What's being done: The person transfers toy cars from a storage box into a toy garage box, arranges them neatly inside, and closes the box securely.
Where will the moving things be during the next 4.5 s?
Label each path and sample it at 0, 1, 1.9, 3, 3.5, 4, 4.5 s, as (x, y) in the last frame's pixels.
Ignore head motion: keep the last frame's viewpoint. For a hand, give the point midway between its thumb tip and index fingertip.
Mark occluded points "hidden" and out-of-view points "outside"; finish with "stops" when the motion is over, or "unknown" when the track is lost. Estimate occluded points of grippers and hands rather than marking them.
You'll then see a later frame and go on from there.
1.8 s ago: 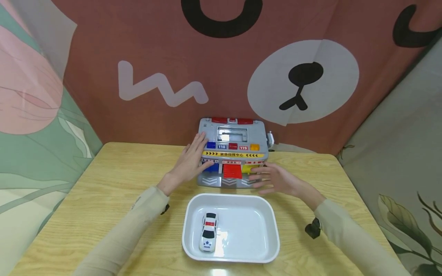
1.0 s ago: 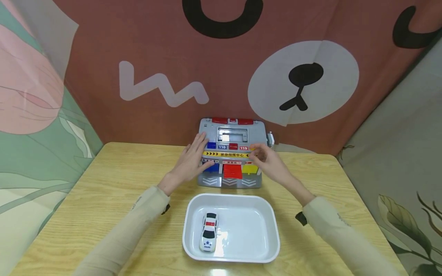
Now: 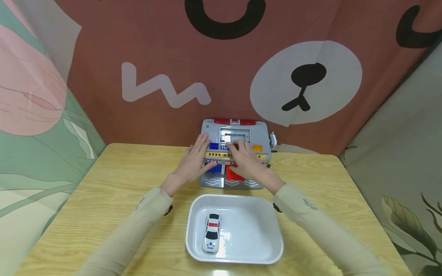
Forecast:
right hand: (229, 156) (231, 154) (231, 154) (253, 152) stops

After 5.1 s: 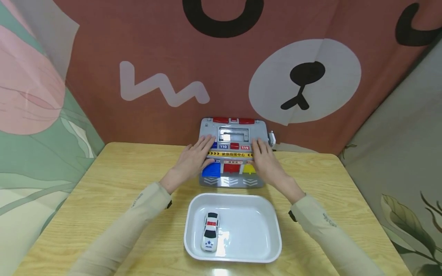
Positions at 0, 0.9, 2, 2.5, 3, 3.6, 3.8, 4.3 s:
white toy police car: (210, 231) (210, 231) (210, 231) (210, 231) (218, 229) (227, 227) (229, 227) (229, 223)
left hand: (218, 149) (216, 151) (207, 197) (213, 220) (219, 228) (230, 230) (232, 231) (230, 224)

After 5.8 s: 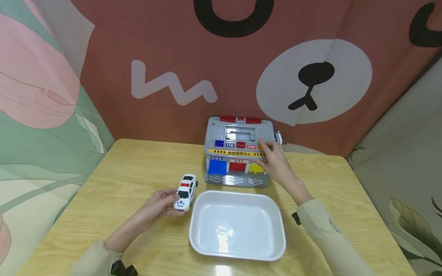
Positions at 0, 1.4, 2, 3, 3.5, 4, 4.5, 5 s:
white toy police car: (185, 192) (194, 180) (204, 179) (215, 177) (216, 178) (218, 178) hidden hidden
left hand: (181, 195) (191, 187) (202, 185) (211, 183) (215, 183) (216, 181) (216, 176) (217, 171)
right hand: (260, 151) (260, 151) (259, 151) (260, 152) (260, 152) (260, 152) (260, 152) (250, 153)

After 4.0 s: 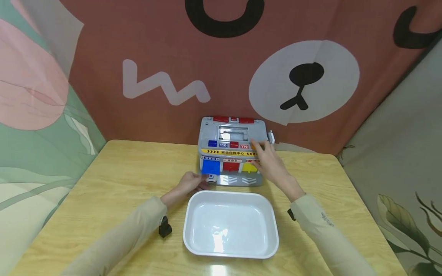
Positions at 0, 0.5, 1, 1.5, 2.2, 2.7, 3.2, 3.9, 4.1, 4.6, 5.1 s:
left hand: (210, 181) (210, 176) (211, 171) (208, 171) (194, 154) (220, 151) (222, 154) (223, 154) (223, 153) (221, 150) (225, 155)
right hand: (253, 151) (253, 151) (244, 153) stops

